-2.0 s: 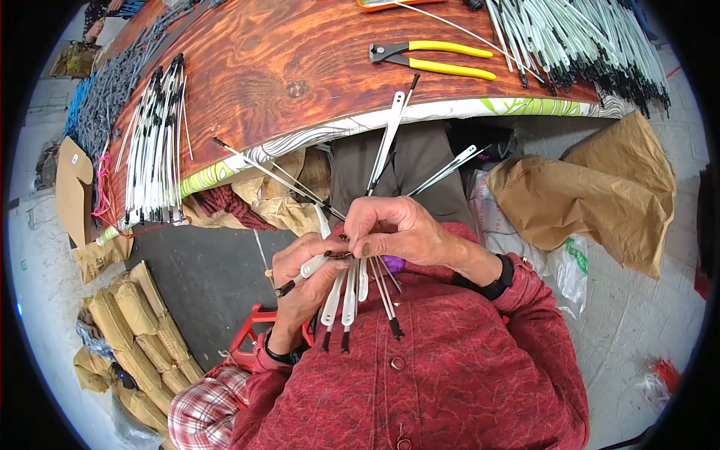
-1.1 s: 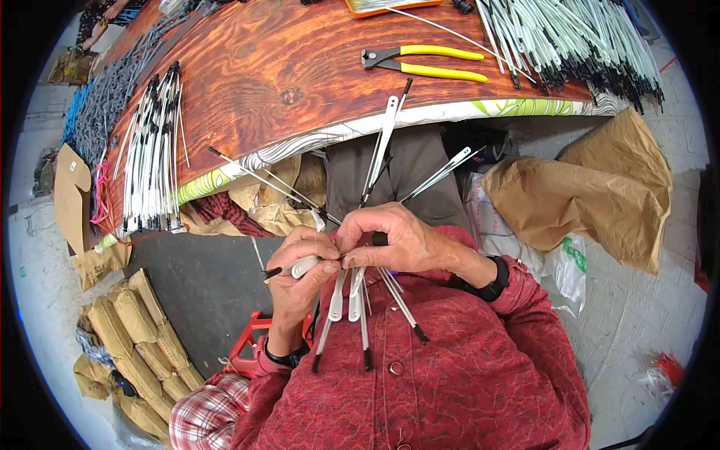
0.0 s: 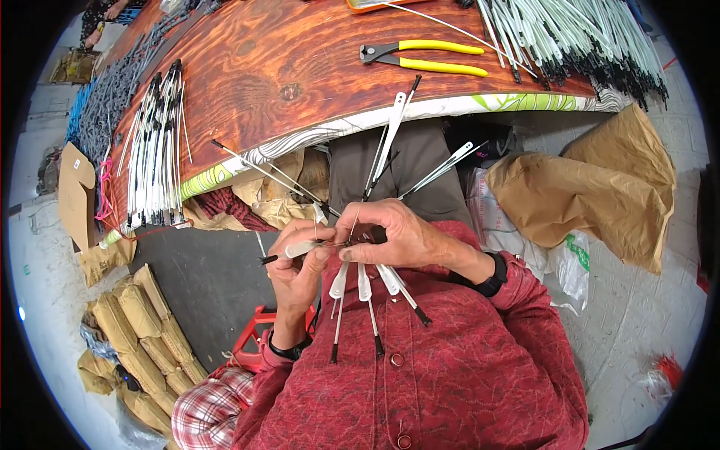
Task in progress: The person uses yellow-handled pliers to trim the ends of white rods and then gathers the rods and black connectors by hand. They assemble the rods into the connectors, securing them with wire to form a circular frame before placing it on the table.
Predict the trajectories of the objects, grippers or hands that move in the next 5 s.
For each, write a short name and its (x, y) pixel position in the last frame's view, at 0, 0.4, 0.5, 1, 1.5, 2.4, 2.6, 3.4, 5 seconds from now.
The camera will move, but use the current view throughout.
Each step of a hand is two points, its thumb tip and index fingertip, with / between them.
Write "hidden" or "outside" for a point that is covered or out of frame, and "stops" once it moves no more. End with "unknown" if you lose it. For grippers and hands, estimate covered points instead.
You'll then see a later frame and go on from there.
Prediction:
left hand: (334, 251)/(327, 237) (334, 249)/(331, 234) (339, 252)/(339, 237) (343, 274)/(355, 238) (320, 221)/(332, 202) (313, 230)/(321, 218) (313, 236)/(319, 226) (322, 229)/(320, 216) unknown
right hand: (345, 261)/(342, 240) (354, 256)/(337, 246) (356, 253)/(344, 244) (366, 253)/(358, 246) (374, 269)/(374, 264) (386, 269)/(380, 266) (386, 269)/(375, 267) (358, 261)/(334, 248) (365, 264)/(338, 242)

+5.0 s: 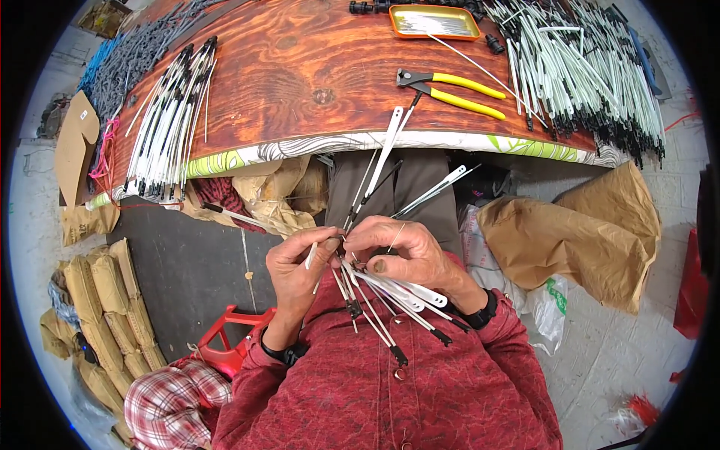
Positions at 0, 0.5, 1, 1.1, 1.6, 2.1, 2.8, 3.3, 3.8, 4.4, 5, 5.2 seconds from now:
white rod frame with black connectors: (360, 252) (362, 254) (362, 256) (362, 255) (366, 249) (365, 262) (364, 273) (367, 292) (370, 284) (350, 230) (387, 284) (387, 293)
right hand: (370, 273)/(344, 249) (367, 281)/(344, 260) (367, 278)/(343, 255) (366, 277)/(344, 254) (364, 245)/(348, 225) (378, 265)/(360, 260) (368, 319)/(354, 311) (383, 330)/(370, 323) (379, 314)/(364, 299) (338, 219)/(319, 206) (388, 288)/(377, 280) (389, 298)/(386, 288)

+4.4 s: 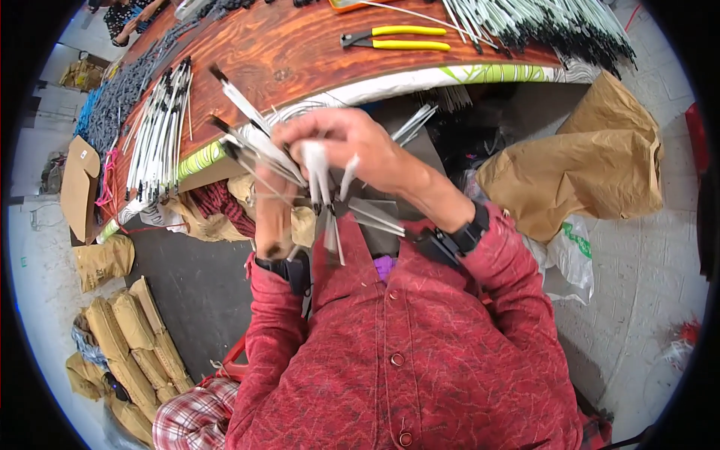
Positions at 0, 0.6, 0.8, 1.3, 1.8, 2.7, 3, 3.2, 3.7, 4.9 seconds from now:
white rod frame with black connectors: (321, 174) (375, 231) (371, 233) (365, 223) (364, 221) (365, 221) (366, 222) (366, 221) (367, 225) (367, 230)
left hand: (278, 141)/(296, 141) (352, 225)/(354, 217) (347, 231)/(345, 226) (334, 224)/(334, 216) (329, 219)/(331, 218) (331, 208)/(330, 208) stops
right hand: (296, 150)/(282, 149) (369, 224)/(358, 220) (370, 233)/(366, 224) (353, 230)/(355, 216) (363, 241)/(365, 224) (352, 228)/(356, 212) (354, 234)/(357, 220) (354, 230)/(359, 215) stops

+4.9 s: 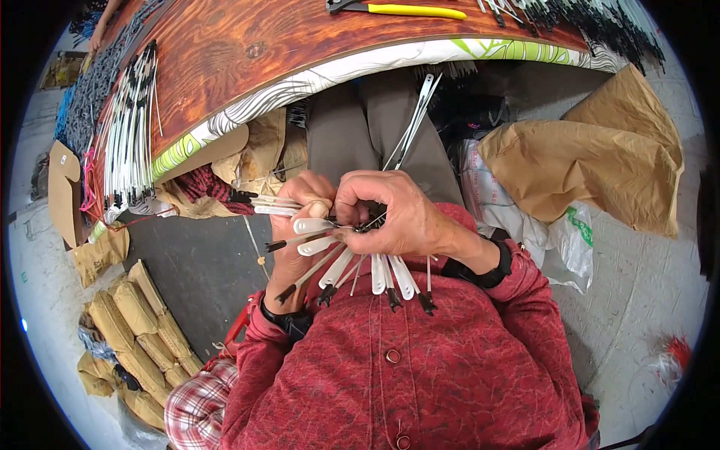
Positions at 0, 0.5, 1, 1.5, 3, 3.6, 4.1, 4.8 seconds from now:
white rod frame with black connectors: (362, 236) (363, 237) (364, 234) (359, 232) (367, 257) (366, 253) (367, 258) (367, 252)
left hand: (323, 210)/(314, 210) (324, 211)/(317, 216) (319, 220)/(316, 220) (317, 238)/(312, 183) (330, 255)/(331, 232) (328, 248)/(335, 231) (329, 266)/(336, 254) (333, 243)/(332, 230)
right hand: (346, 235)/(354, 219) (355, 239)/(358, 219) (354, 242)/(348, 223) (357, 243)/(347, 220) (369, 269)/(352, 252) (371, 254)/(358, 243) (371, 255)/(359, 244) (368, 254)/(355, 239)

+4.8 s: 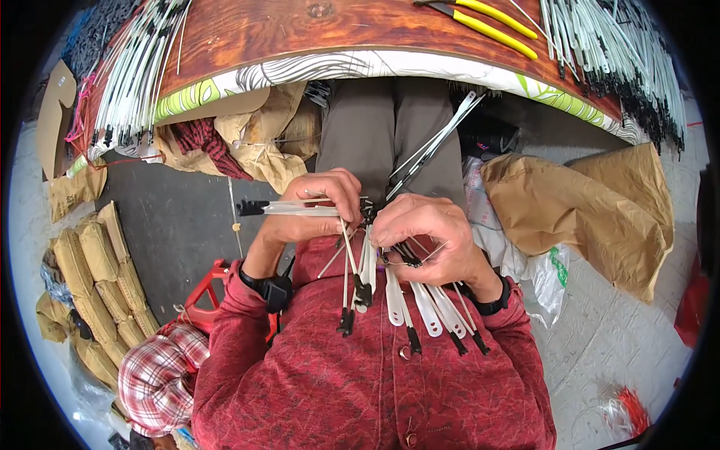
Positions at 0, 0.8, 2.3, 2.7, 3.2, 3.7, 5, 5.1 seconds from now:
white rod frame with black connectors: (385, 254) (384, 228) (387, 247) (386, 250) (392, 241) (393, 229) (384, 234) (383, 235)
left hand: (349, 237)/(348, 222) (355, 217)/(340, 196) (318, 213)/(327, 210) (322, 218)/(327, 211) (360, 218)/(357, 202) (369, 205)/(358, 194) stops
right hand: (385, 257)/(384, 241) (387, 242)/(390, 220) (384, 257)/(381, 244) (387, 258)/(385, 248) (387, 248)/(389, 231) (387, 239)/(391, 213) (374, 228)/(389, 204) (375, 226)/(391, 203)

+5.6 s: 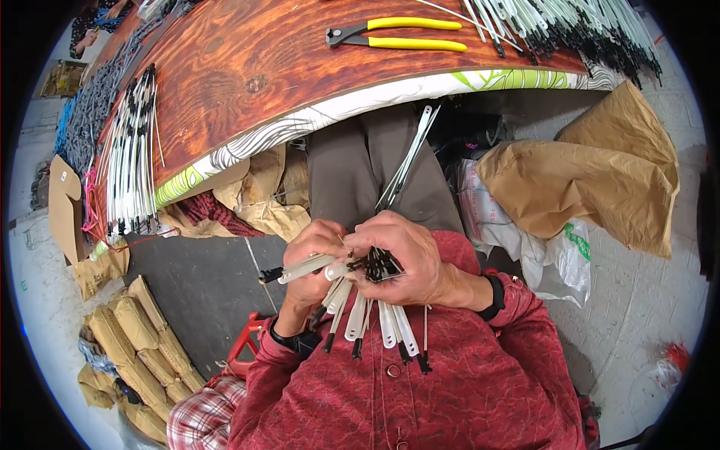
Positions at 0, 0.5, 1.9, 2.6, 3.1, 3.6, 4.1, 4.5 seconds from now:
white rod frame with black connectors: (364, 274) (364, 290) (356, 296) (356, 299) (358, 297) (359, 300) (367, 299) (371, 294)
left hand: (354, 261)/(344, 251) (337, 281)/(331, 269) (316, 301)/(323, 297) (332, 316)/(327, 299) (340, 303)/(331, 290) (343, 311)/(340, 296) (346, 341)/(349, 328) (345, 340)/(353, 326)
right hand: (350, 269)/(354, 244) (344, 299)/(351, 270) (350, 306)/(348, 287) (351, 302)/(351, 292) (355, 304)/(355, 290) (360, 312)/(357, 298) (376, 329)/(363, 314) (400, 181)/(401, 171)

